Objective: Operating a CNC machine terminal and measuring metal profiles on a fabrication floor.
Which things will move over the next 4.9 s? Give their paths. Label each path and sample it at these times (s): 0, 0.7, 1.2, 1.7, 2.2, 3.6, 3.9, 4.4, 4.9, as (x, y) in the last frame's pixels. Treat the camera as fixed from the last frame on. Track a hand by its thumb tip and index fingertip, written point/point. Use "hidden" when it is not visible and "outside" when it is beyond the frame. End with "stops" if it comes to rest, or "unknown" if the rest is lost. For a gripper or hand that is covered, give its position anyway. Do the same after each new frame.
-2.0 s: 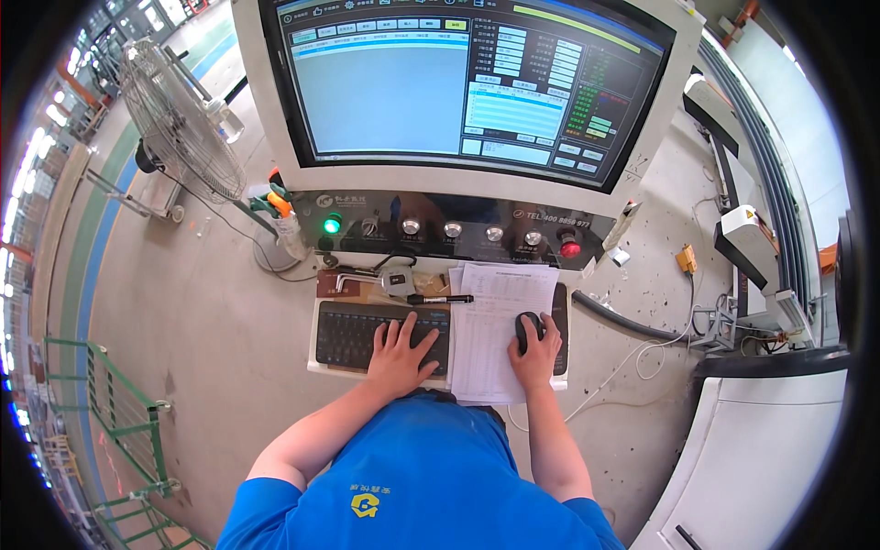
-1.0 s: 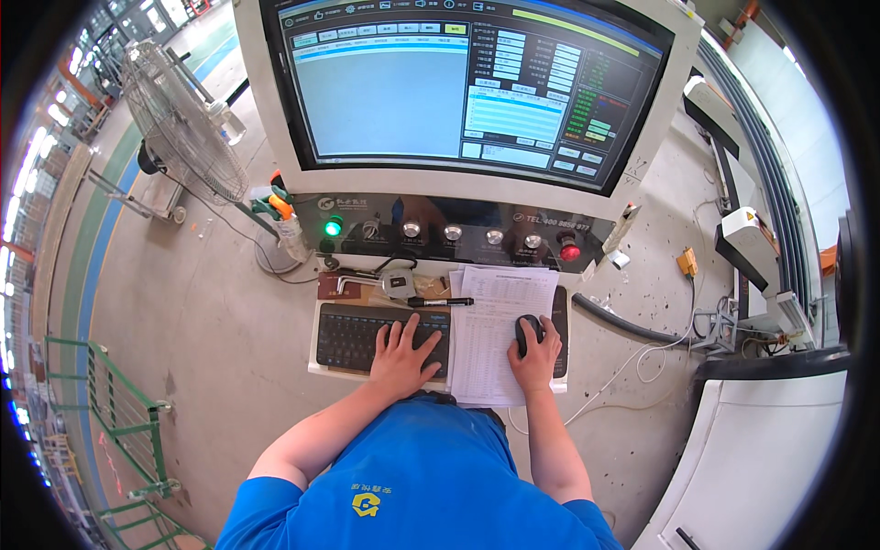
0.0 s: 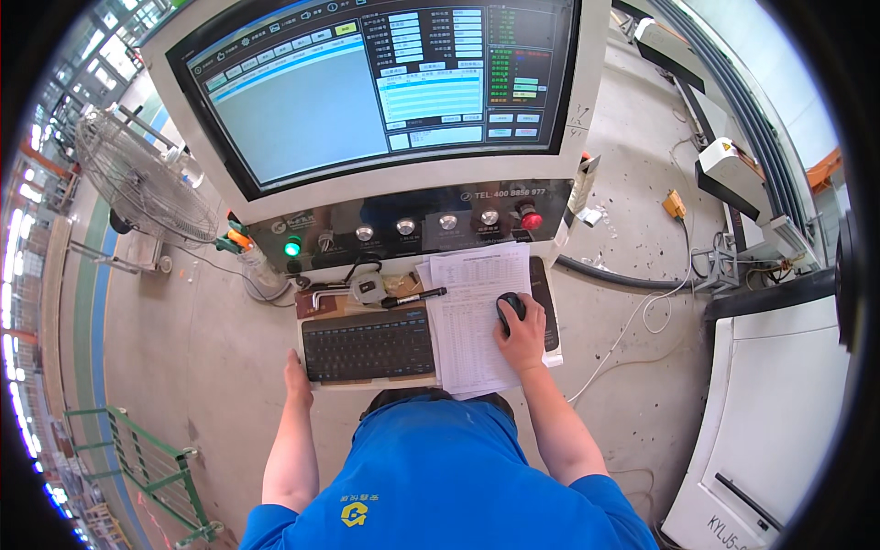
right hand: (502, 325)/(503, 304) (504, 324)/(506, 303) (504, 323)/(507, 300) (500, 324)/(505, 303) (522, 237)/(530, 238) (522, 218)/(539, 211) (537, 213)/(539, 221) (500, 328)/(504, 303) (503, 327)/(506, 305)

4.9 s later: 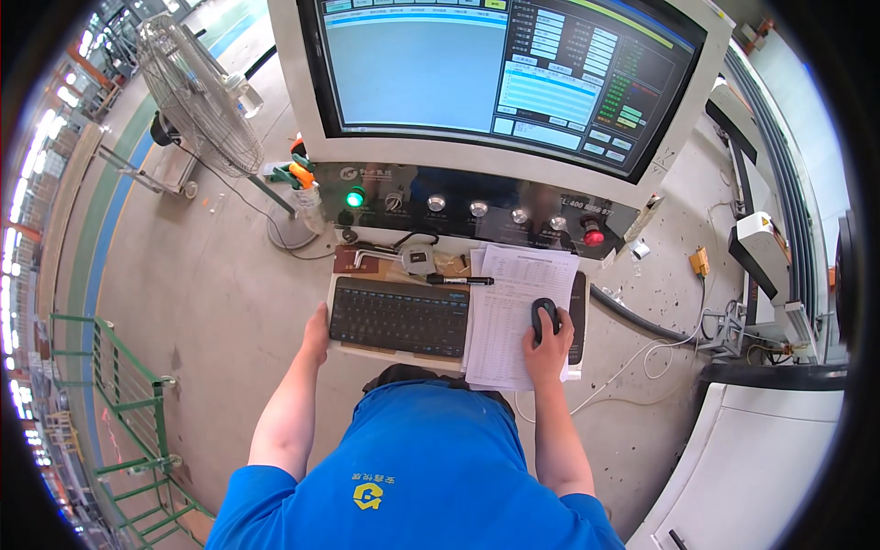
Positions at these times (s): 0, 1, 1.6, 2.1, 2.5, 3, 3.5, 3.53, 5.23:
left hand: (322, 303)/(332, 311) (321, 302)/(335, 311) (362, 331)/(346, 308) (450, 342)/(454, 310) (455, 349)/(457, 317) (414, 350)/(401, 313) (391, 332)/(372, 297) (395, 333)/(378, 299) (396, 338)/(384, 307)

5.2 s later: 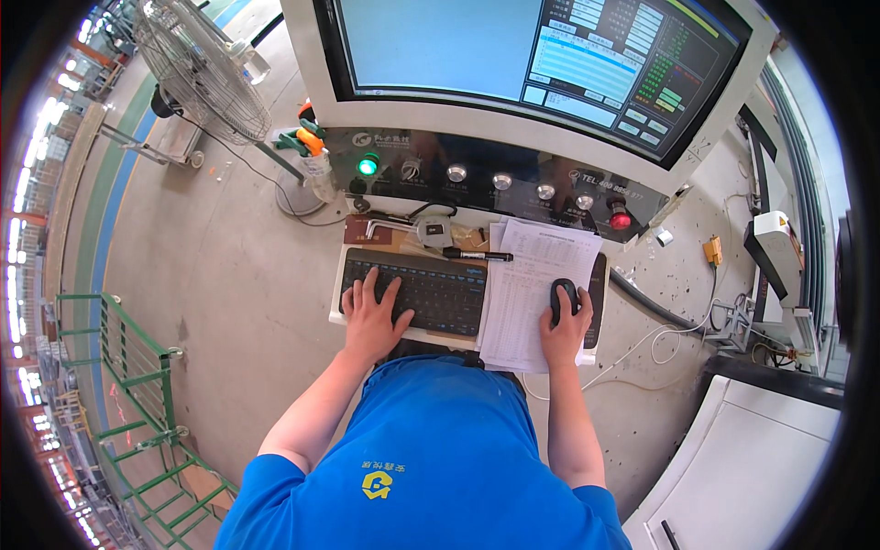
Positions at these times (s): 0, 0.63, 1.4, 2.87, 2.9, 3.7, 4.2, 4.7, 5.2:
left hand: (409, 314)/(397, 280) (409, 316)/(397, 283) (437, 321)/(433, 286) (398, 304)/(367, 270) (397, 304)/(368, 269) (381, 287)/(362, 260) (323, 270)/(329, 276) (317, 271)/(321, 277) (322, 270)/(339, 279)

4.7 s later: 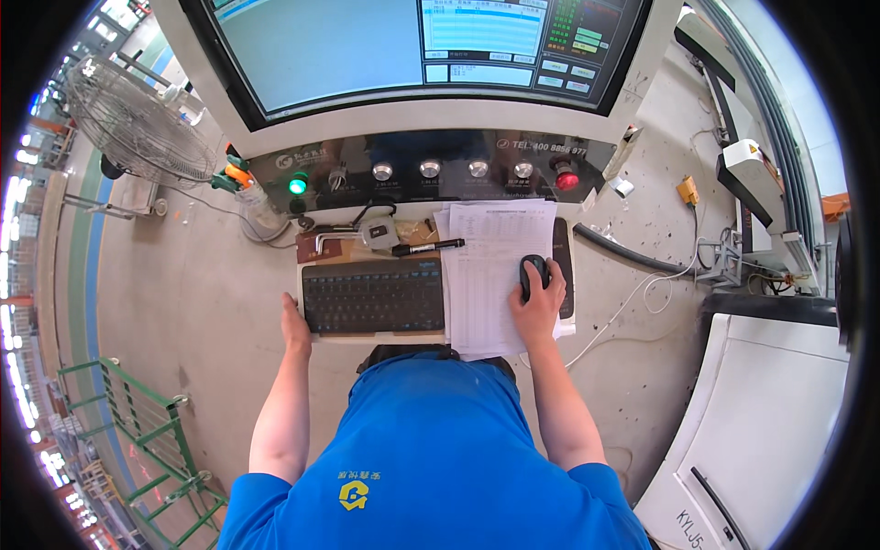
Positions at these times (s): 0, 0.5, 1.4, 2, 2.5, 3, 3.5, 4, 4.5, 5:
left hand: (283, 292)/(291, 296) (289, 290)/(308, 294) (270, 293)/(292, 300) (272, 289)/(291, 297) (276, 290)/(297, 300) (270, 293)/(288, 300) (270, 293)/(291, 301) (269, 288)/(290, 296) (275, 292)/(299, 302) (275, 295)/(295, 304)
right hand: (522, 288)/(529, 263) (524, 280)/(543, 253) (527, 277)/(554, 252) (524, 278)/(550, 248) (524, 281)/(537, 252) (524, 281)/(533, 254) (525, 281)/(533, 254) (527, 276)/(533, 249) (525, 284)/(530, 257) (527, 287)/(530, 261)

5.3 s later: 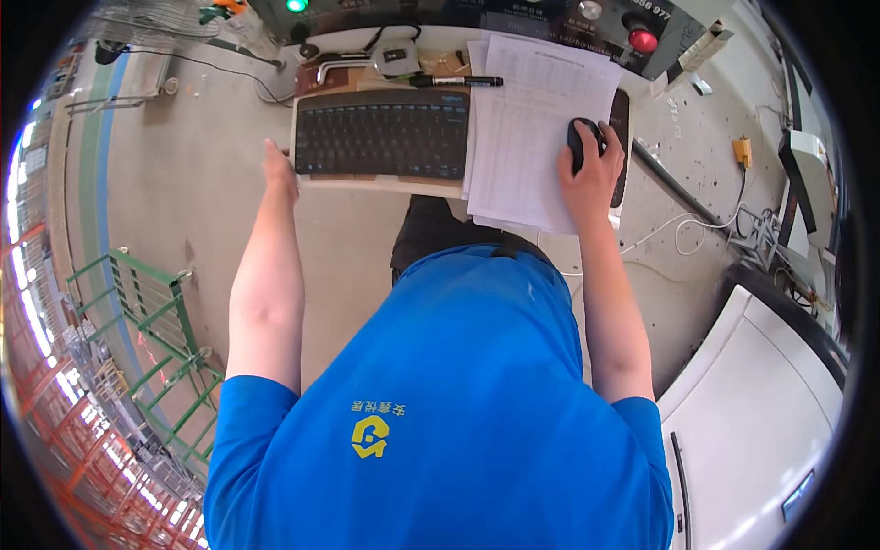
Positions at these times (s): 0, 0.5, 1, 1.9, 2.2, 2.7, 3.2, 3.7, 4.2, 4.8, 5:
left hand: (267, 141)/(293, 151) (265, 147)/(290, 156) (266, 145)/(290, 153) (272, 150)/(299, 162) (273, 147)/(301, 158) (273, 148)/(302, 159) (275, 147)/(303, 158) (365, 151)/(345, 131) (467, 159)/(460, 120) (467, 163)/(459, 126) (456, 169)/(441, 130)

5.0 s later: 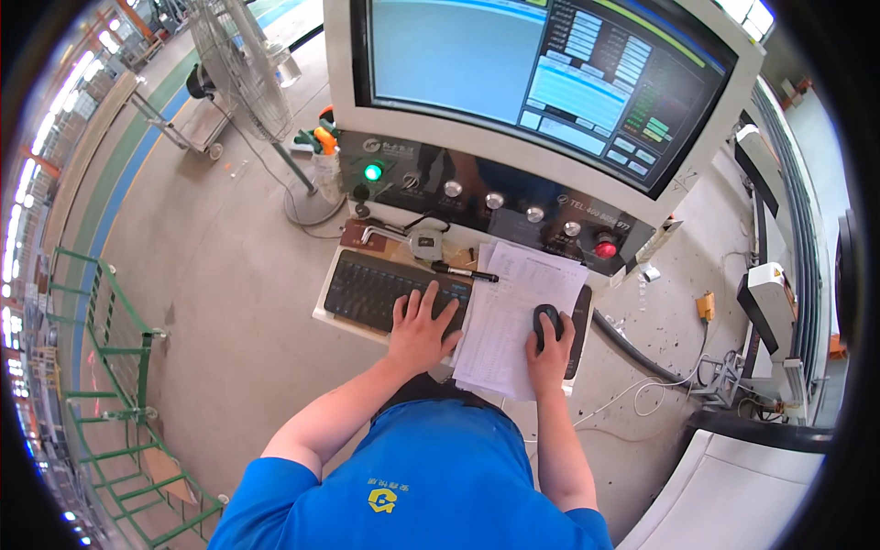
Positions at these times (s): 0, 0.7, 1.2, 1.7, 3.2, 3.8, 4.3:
left hand: (457, 334)/(453, 301) (378, 290)/(352, 257) (324, 266)/(321, 260) (329, 272)/(326, 267) stops

